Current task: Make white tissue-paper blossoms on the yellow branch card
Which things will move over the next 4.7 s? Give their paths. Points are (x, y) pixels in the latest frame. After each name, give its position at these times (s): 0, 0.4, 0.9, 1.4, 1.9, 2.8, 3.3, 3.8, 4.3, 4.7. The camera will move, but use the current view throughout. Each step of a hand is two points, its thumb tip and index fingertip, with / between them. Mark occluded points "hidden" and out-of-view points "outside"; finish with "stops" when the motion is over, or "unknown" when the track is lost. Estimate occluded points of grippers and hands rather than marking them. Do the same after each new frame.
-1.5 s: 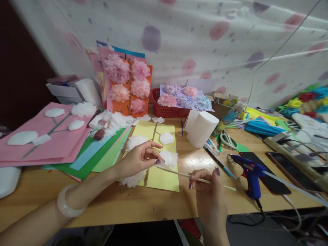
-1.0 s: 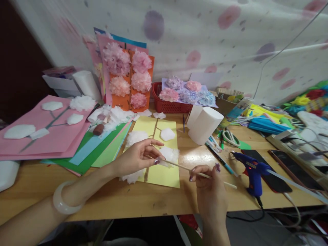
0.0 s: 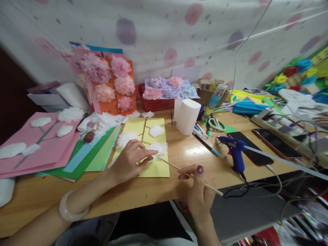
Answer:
thin wooden stick: (187, 174) (185, 171) (190, 175) (184, 177) (178, 174) (172, 178) (168, 180) (226, 185) (184, 176) (184, 170)
left hand: (146, 154)/(157, 153) (147, 156)/(157, 156) (151, 156)/(160, 156) (151, 155)/(160, 154) (152, 157)/(156, 156) (147, 157)/(146, 158) (147, 158)/(146, 158) (147, 158)/(147, 157) (149, 161)/(150, 159) (145, 152)/(143, 162)
right hand: (196, 167)/(178, 172) (191, 165)/(176, 170) (198, 167)/(179, 172) (190, 169)/(173, 175) (183, 167)/(170, 173) (173, 177)/(163, 177) (172, 176)/(161, 182) (236, 173)/(210, 177) (203, 166)/(183, 180) (185, 171)/(184, 169)

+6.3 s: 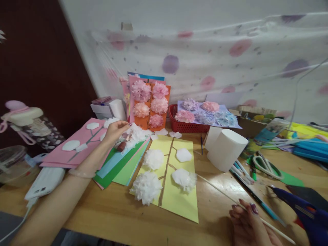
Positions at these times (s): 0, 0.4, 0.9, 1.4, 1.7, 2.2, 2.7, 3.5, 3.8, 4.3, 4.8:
thin wooden stick: (241, 206) outside (207, 235) (204, 229) (190, 231) (194, 243) (196, 239) outside outside outside (197, 239)
small white tissue piece: (129, 129) (173, 197) (176, 187) (175, 186) (176, 186) (177, 187) hidden hidden hidden hidden hidden
left hand: (133, 123)/(129, 126) (175, 189)/(176, 194) (178, 185)/(180, 186) (169, 190)/(165, 192) (168, 194)/(168, 191) (167, 192)/(168, 192) (167, 193)/(168, 191) (167, 195)/(169, 193) stops
right hand: (244, 206)/(244, 204) outside (205, 234)/(196, 228) (200, 225)/(192, 218) (190, 227)/(181, 221) (194, 237)/(183, 233) (192, 232)/(184, 227) outside/(185, 235) outside (198, 241)/(188, 233) (195, 234)/(185, 228)

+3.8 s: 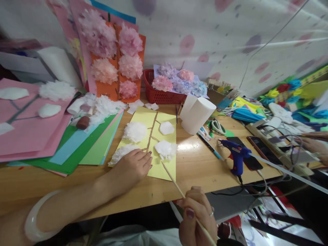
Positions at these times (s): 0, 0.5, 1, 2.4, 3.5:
thin wooden stick: (186, 200) (182, 189) (177, 187) (193, 195) (192, 184)
right hand: (187, 207)/(178, 205) (178, 187)/(171, 185) (175, 184)/(168, 183) (194, 197)/(183, 196) (190, 184)/(182, 182)

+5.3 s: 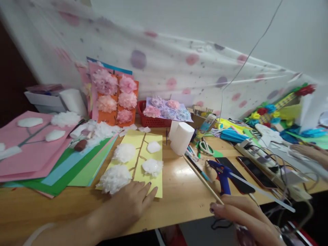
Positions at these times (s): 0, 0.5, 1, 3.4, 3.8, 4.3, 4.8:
thin wooden stick: hidden (239, 228) (195, 192) (167, 172) (168, 172) (167, 177) (185, 154)
yellow branch card with white blossoms: (137, 163) (134, 157) (129, 172) (143, 183) (144, 183) (143, 184) (141, 177)
left hand: (143, 200)/(156, 191) (132, 188)/(146, 182) (84, 204)/(89, 209) (111, 134)/(109, 124) (109, 133)/(108, 126) (105, 124)/(106, 126) (120, 127)/(122, 123)

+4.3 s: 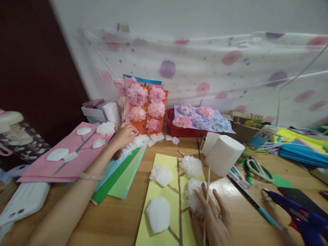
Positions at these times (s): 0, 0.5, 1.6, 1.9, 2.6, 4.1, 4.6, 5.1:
thin wooden stick: (207, 205) (242, 187) (207, 171) (208, 172) (210, 171) (216, 171) (217, 172) (214, 174)
small white tissue piece: hidden (153, 141) (177, 170) (178, 174) (179, 179) (172, 165) (179, 169) (178, 174)
left hand: (137, 134)/(137, 135) (152, 139)/(153, 134) (178, 165)/(176, 158) (178, 170)/(178, 163) (179, 177)/(179, 164) (172, 166)/(175, 145) (175, 168)/(182, 144) (178, 175)/(184, 149)
right hand: (198, 212)/(197, 191) (269, 191)/(216, 173) (210, 153)/(211, 175) (209, 153)/(210, 174) (211, 153)/(214, 174) (221, 154)/(220, 175) (221, 155)/(222, 178) (216, 155)/(218, 180)

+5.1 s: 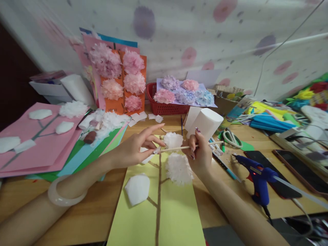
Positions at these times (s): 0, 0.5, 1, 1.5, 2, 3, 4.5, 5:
thin wooden stick: (192, 146) (191, 144) (185, 140) (163, 127) (161, 126) (160, 125) (169, 117) (172, 119)
small white tissue piece: (157, 150) (155, 146) (138, 141) (145, 142) (145, 143) (144, 144) hidden hidden
left hand: (156, 152)/(164, 125) (157, 147)/(160, 126) (138, 140)/(140, 128) (144, 140)/(153, 127) (142, 142)/(154, 129) (142, 144)/(155, 132) (138, 138)/(147, 131) (138, 142)/(148, 145)
right hand: (195, 128)/(195, 151) (196, 127)/(193, 149) (188, 122)/(184, 145) (160, 107)/(164, 131) (155, 113)/(159, 135) (151, 112)/(157, 134) (159, 101)/(165, 127) unknown

